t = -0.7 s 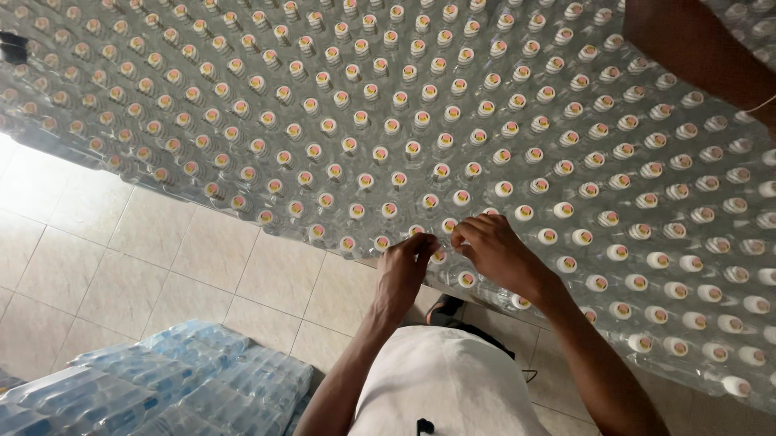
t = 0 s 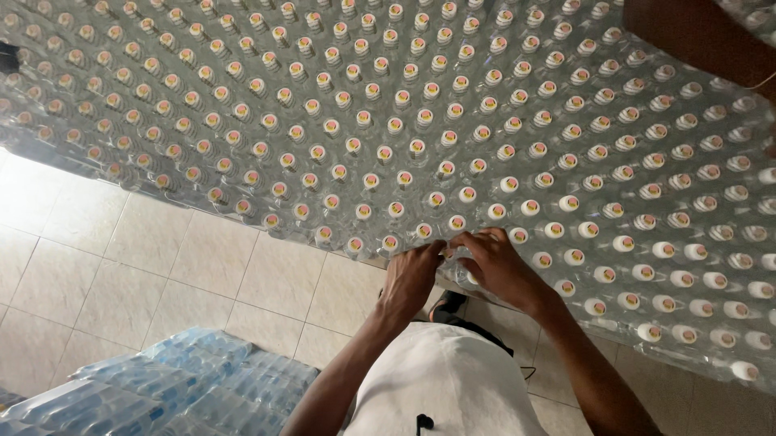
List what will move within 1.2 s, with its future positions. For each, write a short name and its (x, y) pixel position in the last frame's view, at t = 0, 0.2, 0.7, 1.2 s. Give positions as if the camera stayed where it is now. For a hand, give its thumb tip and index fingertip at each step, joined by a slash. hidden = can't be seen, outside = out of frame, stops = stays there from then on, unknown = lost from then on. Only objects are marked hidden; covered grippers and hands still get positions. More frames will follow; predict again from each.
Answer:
right hand: (458, 262)/(451, 246) (455, 262)/(445, 232) (449, 266)/(441, 235) (439, 269)/(435, 241)

